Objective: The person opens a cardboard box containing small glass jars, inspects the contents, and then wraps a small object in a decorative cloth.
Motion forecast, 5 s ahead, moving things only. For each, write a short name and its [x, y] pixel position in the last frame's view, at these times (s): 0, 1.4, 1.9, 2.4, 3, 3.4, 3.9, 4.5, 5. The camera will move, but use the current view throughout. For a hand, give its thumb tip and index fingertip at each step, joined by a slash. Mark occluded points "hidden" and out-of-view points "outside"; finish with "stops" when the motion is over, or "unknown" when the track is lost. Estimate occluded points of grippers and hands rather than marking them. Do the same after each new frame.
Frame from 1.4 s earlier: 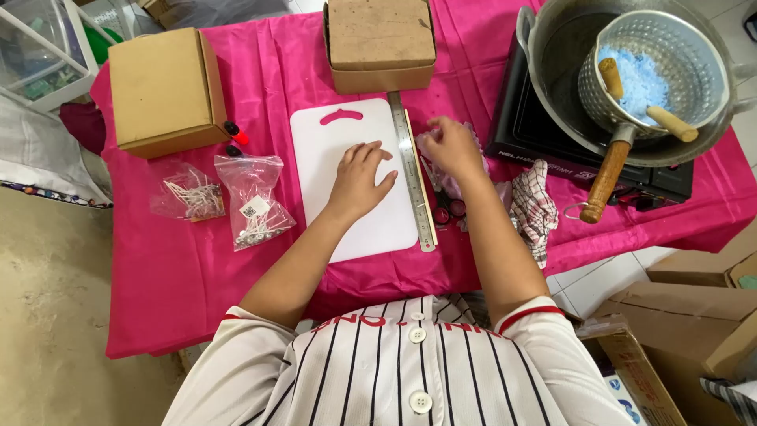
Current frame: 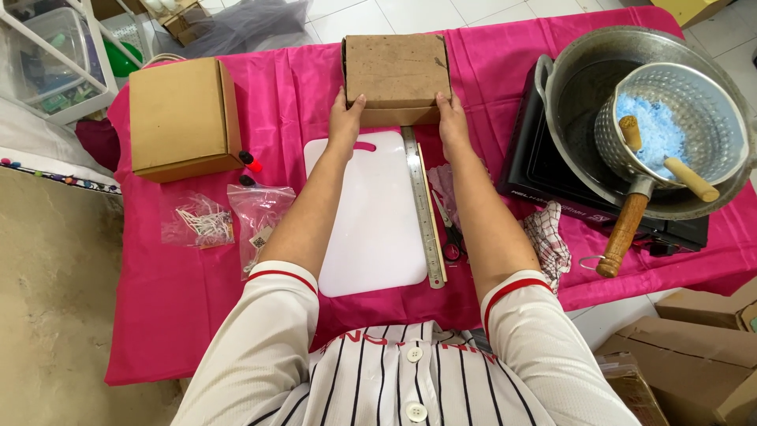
brown cardboard box with dividers: [397, 78] [390, 176] [386, 206] [384, 213] [385, 213] [386, 215] [384, 219] [383, 214] [394, 218]
left hand: [364, 92]/[343, 85] [350, 212]/[327, 189] [347, 243]/[324, 217] [349, 259]/[321, 228] [349, 256]/[329, 228] [347, 248]/[327, 220] [332, 215]/[320, 180] [326, 181]/[323, 156] [347, 189]/[335, 162]
right hand: [440, 94]/[452, 88] [442, 205]/[454, 186] [439, 237]/[450, 215] [437, 244]/[453, 217] [430, 246]/[449, 224] [439, 240]/[456, 216] [436, 212]/[461, 175] [444, 185]/[442, 149] [446, 188]/[450, 158]

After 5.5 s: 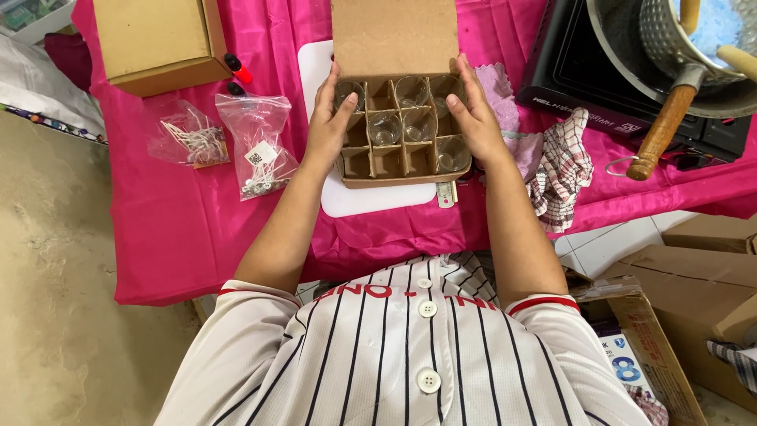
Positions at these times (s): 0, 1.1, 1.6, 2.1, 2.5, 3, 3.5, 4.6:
left hand: [353, 94]/[335, 64] [355, 97]/[335, 64] [355, 98]/[335, 65] [356, 99]/[334, 64] [358, 102]/[334, 63] [372, 109]/[353, 70] [401, 153]/[390, 108] [396, 147]/[377, 112]
right hand: [449, 96]/[458, 59] [448, 98]/[458, 62] [448, 99]/[458, 62] [448, 98]/[458, 62] [446, 100]/[457, 62] [431, 130]/[436, 93] [425, 144]/[430, 111] [409, 143]/[439, 107]

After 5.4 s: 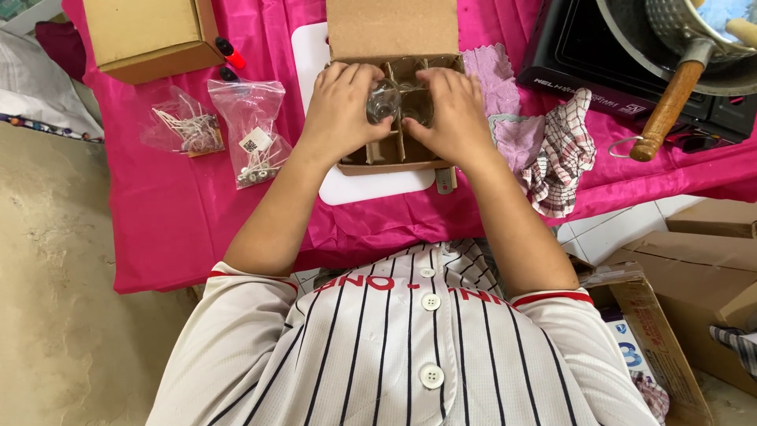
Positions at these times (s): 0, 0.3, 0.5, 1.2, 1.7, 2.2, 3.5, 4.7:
brown cardboard box with dividers: [397, 112] [397, 112] [397, 112] [397, 95] [398, 83] stops
small clear glass jar: [381, 103] [399, 106] [409, 120] [404, 133] [411, 117] [409, 155] [397, 163] [401, 163]
left hand: [391, 121]/[379, 79] [405, 133]/[400, 74] [408, 180]/[385, 77] [392, 160]/[384, 86] [397, 150]/[393, 83] [408, 183]/[401, 135] [395, 181]/[391, 148] [445, 130]/[439, 98]
right hand: [404, 123]/[419, 77] [402, 131]/[400, 85] [389, 144]/[403, 105] [384, 152]/[403, 111] [390, 135]/[414, 96] [399, 171]/[412, 126] [409, 182]/[415, 130] [456, 130]/[462, 87]

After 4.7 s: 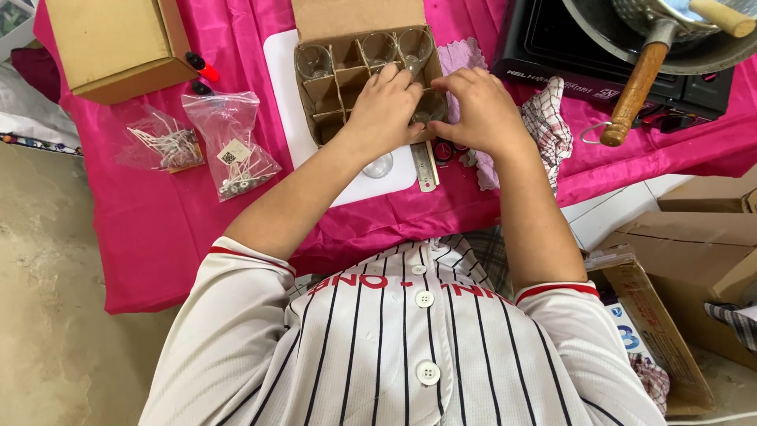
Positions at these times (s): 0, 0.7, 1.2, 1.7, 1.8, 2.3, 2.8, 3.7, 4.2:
small clear glass jar: [376, 163] [376, 163] [376, 163] [376, 163] [376, 163] [374, 165] [367, 167] [358, 166] [358, 166]
small clear glass jar: [431, 108] [430, 106] [430, 105] [420, 148] [414, 154] [403, 161] [394, 165] [392, 159] [392, 159]
left hand: [422, 128]/[414, 97] [411, 123]/[411, 99] [426, 125]/[423, 79] [395, 175]/[398, 134] [388, 181]/[389, 145] [382, 182]/[381, 151] [369, 185]/[371, 156] [381, 127]/[382, 102] [387, 100]/[382, 66]
right hand: [432, 128]/[434, 85] [423, 132]/[428, 70] [427, 122]/[432, 68] [419, 172]/[417, 126] [418, 176]/[412, 132] [412, 180]/[403, 141] [400, 181]/[394, 143] [408, 118]/[406, 96] [406, 98]/[398, 65]

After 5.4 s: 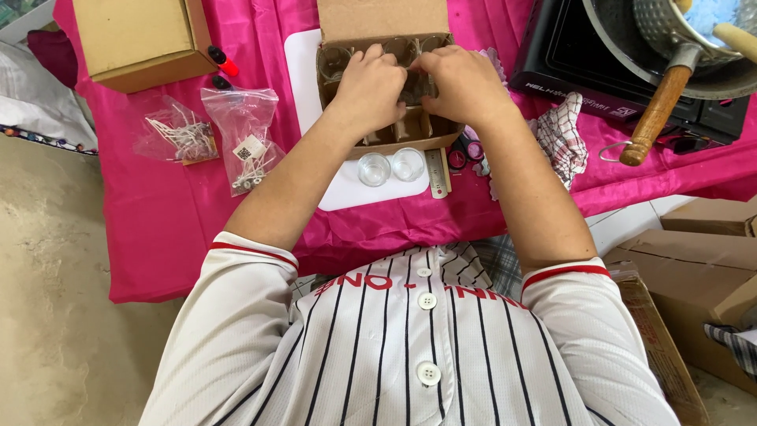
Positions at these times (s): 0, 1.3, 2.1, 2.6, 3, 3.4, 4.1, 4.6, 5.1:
small clear glass jar: [413, 86] [412, 78] [351, 113] [330, 152] [338, 161] stops
left hand: [401, 107]/[393, 87] [409, 102]/[408, 57] [368, 135]/[351, 78] [343, 176]/[337, 125] [346, 183]/[348, 139] [347, 184]/[350, 143] [354, 184]/[345, 138] [348, 171]/[331, 121] [348, 65]/[336, 35]
right hand: [431, 102]/[417, 70] [425, 98]/[419, 51] [400, 140]/[384, 108] [393, 147]/[379, 125] [394, 138]/[383, 119] [394, 136]/[383, 117] [362, 170]/[352, 154] [373, 141]/[363, 121] [393, 82]/[378, 66]

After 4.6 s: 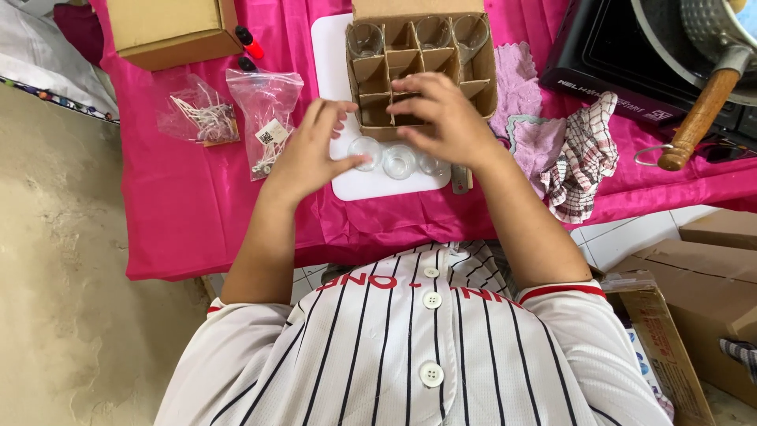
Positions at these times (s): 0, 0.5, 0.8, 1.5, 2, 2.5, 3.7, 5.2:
brown cardboard box with dividers: [421, 72] [421, 72] [421, 72] [421, 75] [421, 73] [421, 73] [417, 50] [419, 49]
small clear glass jar: [364, 39] [364, 39] [371, 38] [371, 40] [371, 36] [445, 72] [479, 72] [438, 118]
left hand: [371, 160]/[356, 109] [375, 52]/[366, 21] [376, 52]/[362, 29] [373, 60]/[359, 14] [381, 57]/[361, 12] [421, 119]/[403, 35] [351, 86]/[352, 49] [430, 140]/[432, 101]
right hand: [398, 132]/[389, 110] [421, 72]/[408, 54] [402, 62]/[388, 46] [399, 73]/[383, 50] [407, 81]/[404, 24] [430, 103]/[444, 58] [458, 97]/[480, 62] [438, 141]/[445, 97]

